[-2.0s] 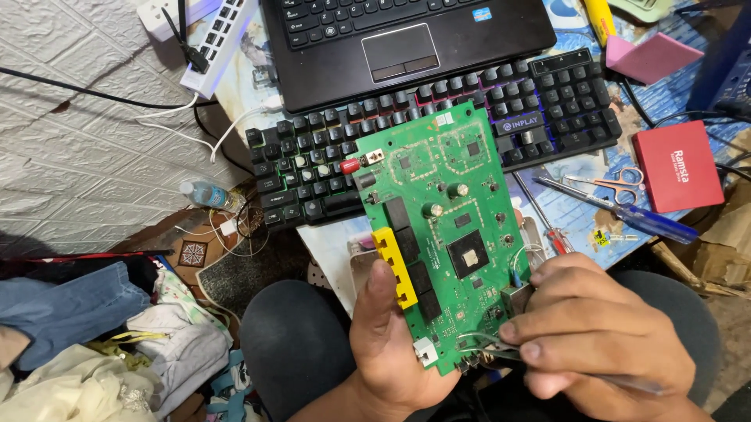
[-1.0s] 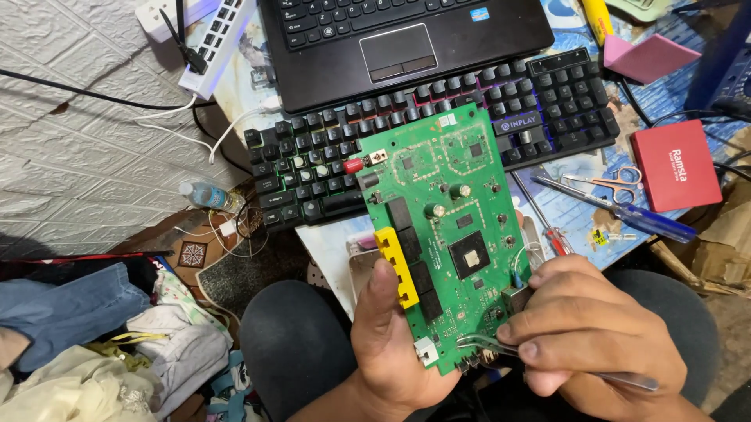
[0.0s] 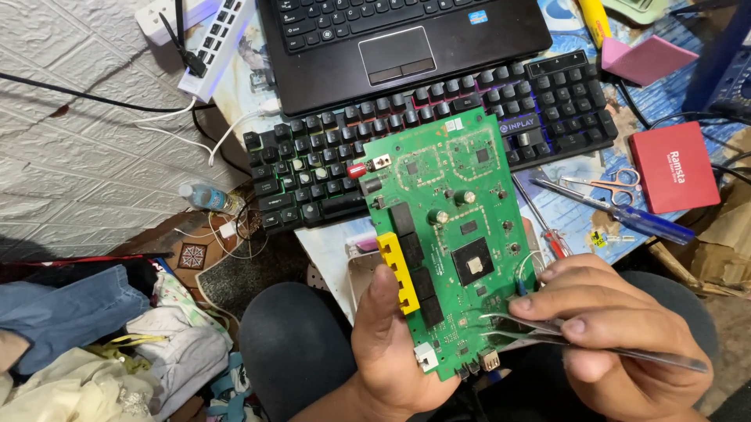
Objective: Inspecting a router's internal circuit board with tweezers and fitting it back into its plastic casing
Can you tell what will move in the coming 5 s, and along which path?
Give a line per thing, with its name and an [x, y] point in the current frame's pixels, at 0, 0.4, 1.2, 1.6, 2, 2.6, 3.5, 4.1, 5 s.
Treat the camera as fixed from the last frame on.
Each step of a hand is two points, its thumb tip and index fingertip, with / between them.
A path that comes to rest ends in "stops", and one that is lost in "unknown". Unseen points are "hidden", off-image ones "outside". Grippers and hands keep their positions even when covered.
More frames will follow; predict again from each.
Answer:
green router circuit board: [452, 239] [452, 240] [459, 244] [462, 247] stops
curved metal tweezers: [590, 341] [602, 335] [585, 357] [571, 361] [567, 361] [566, 360] [568, 360] [569, 359] [671, 321]
left hand: [386, 267]/[449, 214] [384, 267]/[444, 214] [384, 273]/[454, 218] [392, 274]/[465, 228] [392, 272]/[469, 224] [392, 273]/[470, 226] [392, 274]/[465, 227] [391, 272]/[461, 224] [389, 273]/[448, 232]
right hand: [577, 360]/[575, 330] [597, 353]/[596, 320] [578, 371]/[588, 358] [557, 381]/[552, 349] [555, 380]/[547, 349] [553, 377]/[545, 348] [554, 377]/[545, 348] [556, 375]/[550, 349] [723, 359]/[681, 306]

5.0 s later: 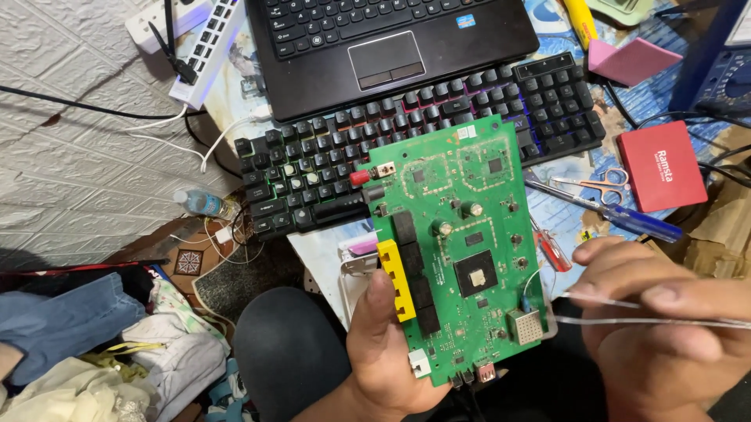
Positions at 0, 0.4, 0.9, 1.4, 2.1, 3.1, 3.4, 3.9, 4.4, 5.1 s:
green router circuit board: [455, 249] [468, 258] [478, 266] [497, 281] [492, 276] [477, 265] [492, 268] [511, 268] stops
curved metal tweezers: [657, 315] [660, 287] [656, 276] [664, 259] [658, 270] [640, 218] [564, 250] [603, 256] [606, 248] [616, 249]
left hand: [381, 274]/[440, 232] [394, 278]/[479, 241] [415, 295]/[482, 245] [449, 330]/[489, 265] [447, 321]/[489, 253] [440, 292]/[461, 234] [454, 295]/[478, 242] [449, 291]/[425, 225] [449, 289]/[424, 228] [459, 292]/[431, 234]
right hand: [707, 352]/[667, 300] [658, 307]/[663, 277] [666, 300]/[663, 264] [686, 303]/[683, 262] [670, 313]/[665, 265] [561, 311]/[597, 220] [545, 272]/[548, 195] [560, 280]/[598, 212] [560, 287]/[601, 216] [559, 288]/[616, 222]

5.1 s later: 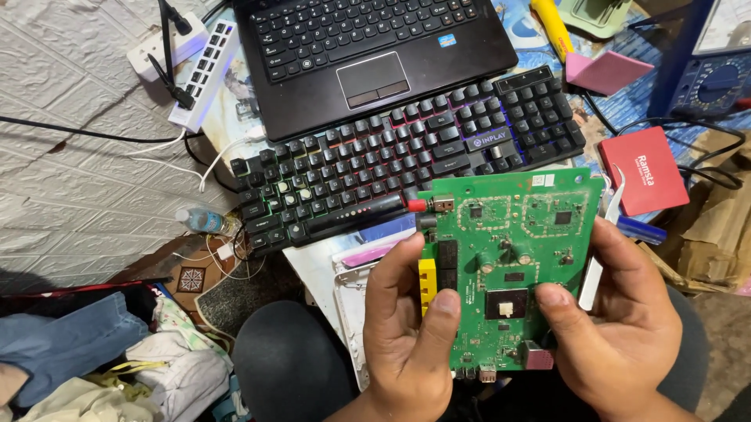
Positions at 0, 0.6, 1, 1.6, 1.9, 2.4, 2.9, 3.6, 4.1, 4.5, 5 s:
curved metal tweezers: [598, 252] [581, 243] stops
right hand: [546, 292]/[598, 225] [538, 279]/[578, 213] [537, 279]/[578, 212] [536, 282]/[579, 218] stops

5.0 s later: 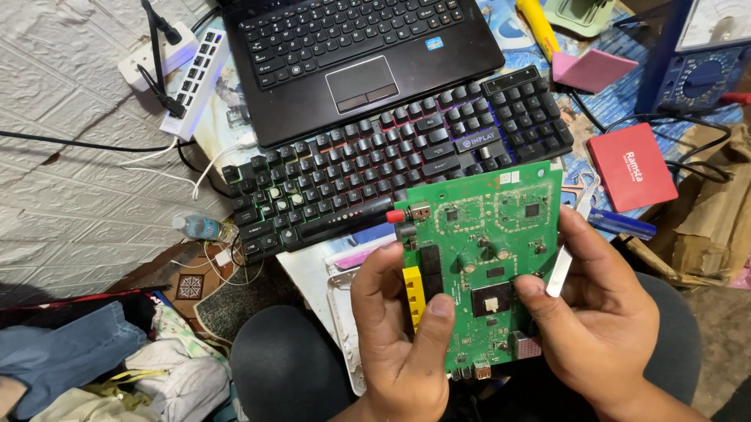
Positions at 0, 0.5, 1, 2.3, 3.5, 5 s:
green router circuit board: [482, 270] [483, 271] [483, 269] [494, 226] [480, 244] [481, 247]
left hand: [441, 303]/[398, 252] [438, 301]/[404, 251] [437, 302]/[400, 249] [394, 280]/[341, 216] [400, 273]/[381, 217] [394, 281]/[386, 222]
right hand: [527, 286]/[570, 218] [527, 287]/[570, 222] [529, 285]/[568, 215] [568, 247]/[544, 208] [606, 230]/[538, 205] [610, 224]/[547, 191]

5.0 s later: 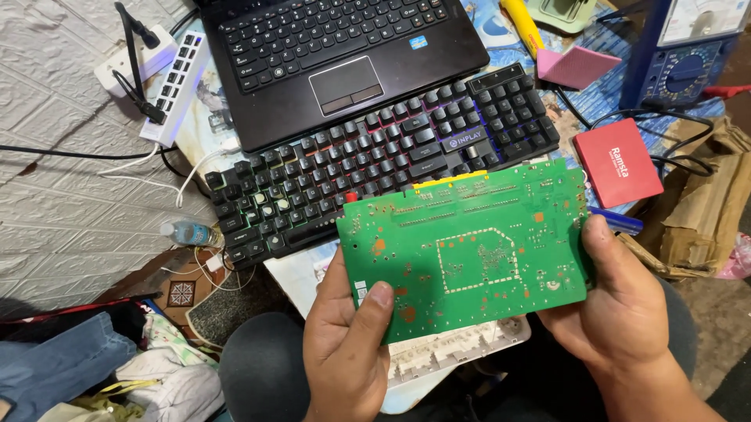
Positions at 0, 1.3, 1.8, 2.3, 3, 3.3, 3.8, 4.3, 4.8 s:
green router circuit board: [468, 250] [470, 250] [476, 255] [478, 256] [477, 260] [477, 259] [480, 258] [481, 255] [488, 259]
left hand: [380, 287]/[372, 227] [377, 295]/[377, 235] [376, 298]/[377, 236] [379, 302]/[377, 236] [385, 307]/[378, 237] [387, 305]/[381, 238] [389, 306]/[385, 243] [393, 308]/[384, 245] [405, 310]/[380, 263]
right hand: [596, 223]/[533, 190] [588, 215]/[542, 193] [596, 220]/[548, 191] [602, 225]/[555, 192] [598, 223]/[551, 193] [600, 223]/[550, 190] [606, 223]/[556, 187] [607, 220]/[555, 180] [581, 242]/[555, 200]

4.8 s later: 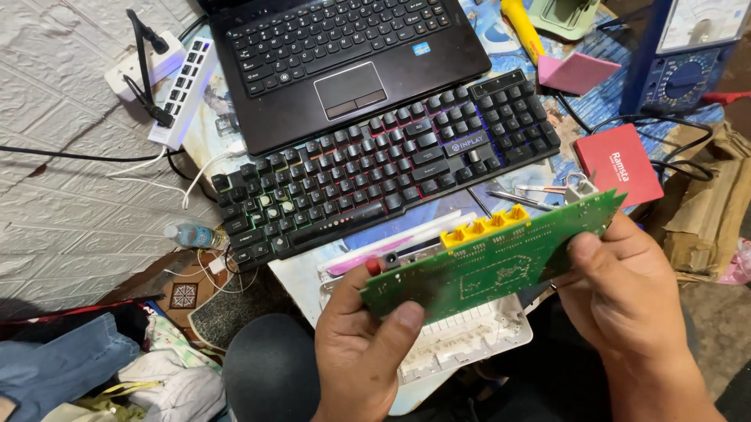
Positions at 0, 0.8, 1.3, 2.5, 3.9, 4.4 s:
green router circuit board: [490, 260] [480, 269] [481, 272] [486, 289] [474, 302] [475, 300]
left hand: [409, 310]/[384, 264] [397, 298]/[408, 264] [401, 303]/[417, 270] [398, 310]/[374, 261] [383, 319]/[354, 292] [386, 317]/[361, 297]
right hand: [583, 244]/[557, 203] [571, 241]/[545, 205] [566, 239]/[542, 205] [569, 240]/[545, 206] [559, 248]/[537, 216] [563, 248]/[539, 216]

